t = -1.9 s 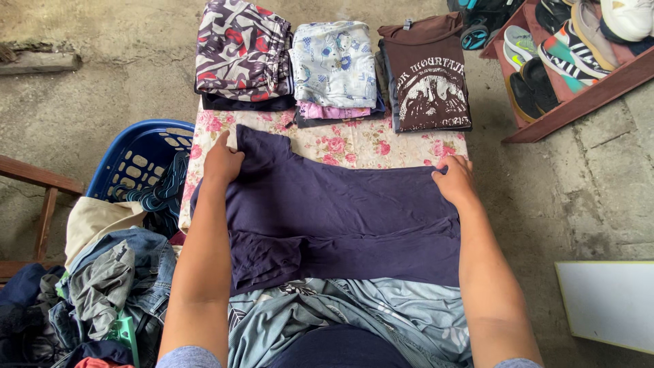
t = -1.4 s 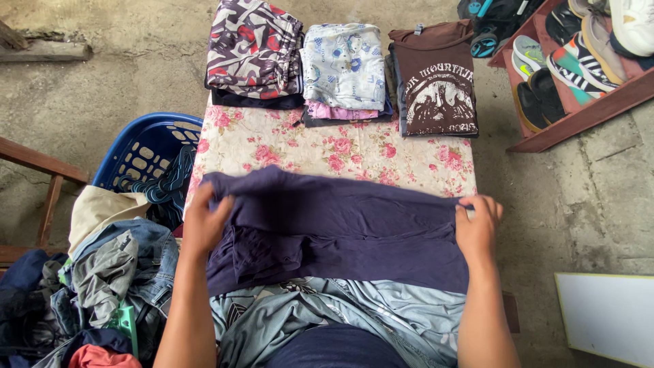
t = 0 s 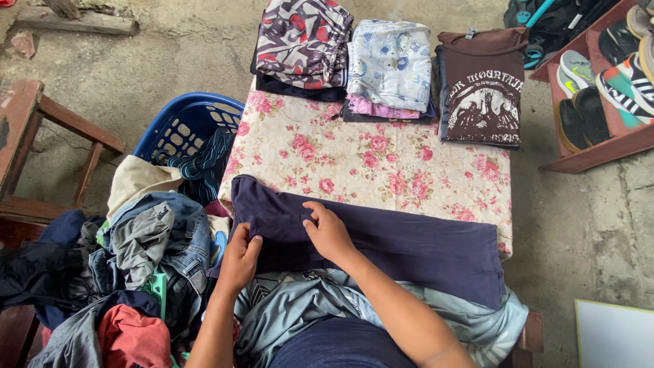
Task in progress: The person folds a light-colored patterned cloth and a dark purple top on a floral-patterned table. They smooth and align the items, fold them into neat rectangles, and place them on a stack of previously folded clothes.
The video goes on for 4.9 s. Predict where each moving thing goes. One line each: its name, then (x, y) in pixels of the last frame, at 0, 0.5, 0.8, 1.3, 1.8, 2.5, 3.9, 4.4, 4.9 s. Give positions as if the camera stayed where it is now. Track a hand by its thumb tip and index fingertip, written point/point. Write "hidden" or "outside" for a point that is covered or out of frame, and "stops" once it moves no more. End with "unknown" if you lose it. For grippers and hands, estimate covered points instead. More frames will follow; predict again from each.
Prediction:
dark purple top: (363, 241) (355, 240) (357, 241) (358, 242) (356, 243) (356, 242) (373, 231) (391, 189) (379, 190)
left hand: (259, 235)/(259, 227) (251, 214)/(229, 195) (242, 195)/(218, 180) (246, 195)/(240, 181) (239, 191)/(230, 197) (264, 217)/(218, 188) (261, 202)/(229, 169) (286, 159)/(249, 121) (297, 162)/(284, 133)
right hand: (305, 223)/(307, 205) (364, 217)/(370, 202) (474, 238)/(495, 231) (479, 240)/(500, 237) (481, 239)/(498, 238) (476, 242)/(496, 229) (504, 228)/(521, 207) (525, 190)/(547, 171) (497, 200)/(517, 187)

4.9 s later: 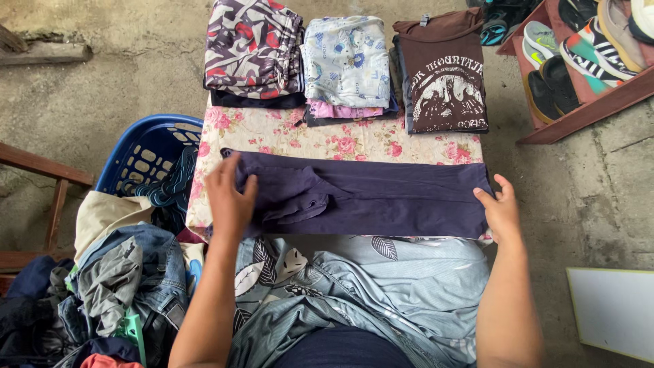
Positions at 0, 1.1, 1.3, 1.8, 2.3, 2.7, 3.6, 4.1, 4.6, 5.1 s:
dark purple top: (353, 197) (350, 200) (351, 201) (332, 198) (288, 200) (289, 195) (282, 203) stops
left hand: (262, 181)/(242, 155) (282, 204)/(261, 177) (285, 204)/(261, 177) (328, 224)/(324, 200) (265, 184)/(263, 177) (242, 186)/(241, 177) (218, 210)/(207, 191) (294, 190)/(282, 171) (301, 201)/(298, 181) (283, 182)/(275, 164)
right hand: (476, 190)/(496, 174) (472, 193)/(487, 179) (475, 193)/(489, 178) (435, 180)/(449, 155) (292, 204)/(287, 177) (314, 221)/(316, 195) (308, 215)/(312, 184) (316, 197)/(320, 175) stops

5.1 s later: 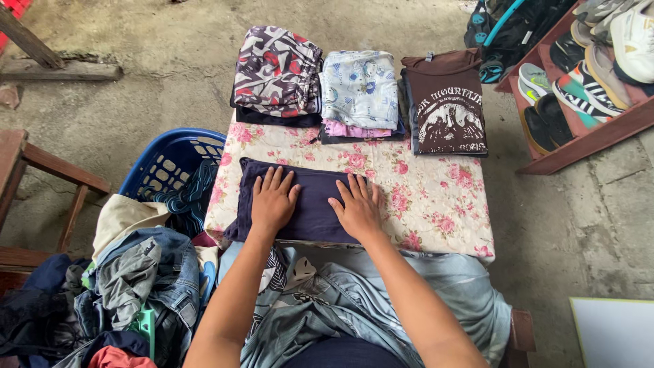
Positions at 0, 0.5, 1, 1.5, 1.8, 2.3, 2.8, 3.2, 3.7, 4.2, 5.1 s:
dark purple top: (305, 202) (305, 202) (301, 204) (300, 200) (299, 202) (265, 202) (301, 240) (360, 236) (360, 237) (396, 244) (454, 75)
left hand: (297, 185)/(290, 168) (292, 185)/(287, 169) (359, 231)/(350, 198) (361, 240)/(350, 196) (351, 219)/(342, 191) (284, 228)/(285, 215) (307, 230)/(325, 223) (359, 219)/(378, 221) (335, 219)/(358, 228) (359, 205)/(381, 215) (435, 96)/(429, 85)
right hand: (328, 199)/(336, 179) (351, 192)/(355, 175) (368, 180)/(365, 176) (372, 173)/(375, 168) (355, 191)/(369, 182) (301, 224)/(304, 212) (332, 290)/(336, 258) (384, 261)/(380, 235) (389, 271)/(379, 247) (414, 266)/(406, 242) (465, 99)/(464, 86)

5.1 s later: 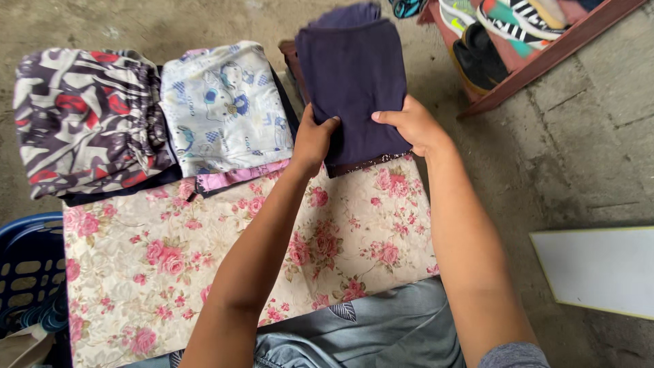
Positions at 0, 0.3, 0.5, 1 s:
left hand: (337, 116)/(328, 95) (347, 133)/(313, 105) (352, 150)/(320, 119) (302, 255)/(297, 224)
right hand: (375, 115)/(372, 90) (391, 112)/(408, 73) (351, 132)/(358, 98) (311, 236)/(307, 210)

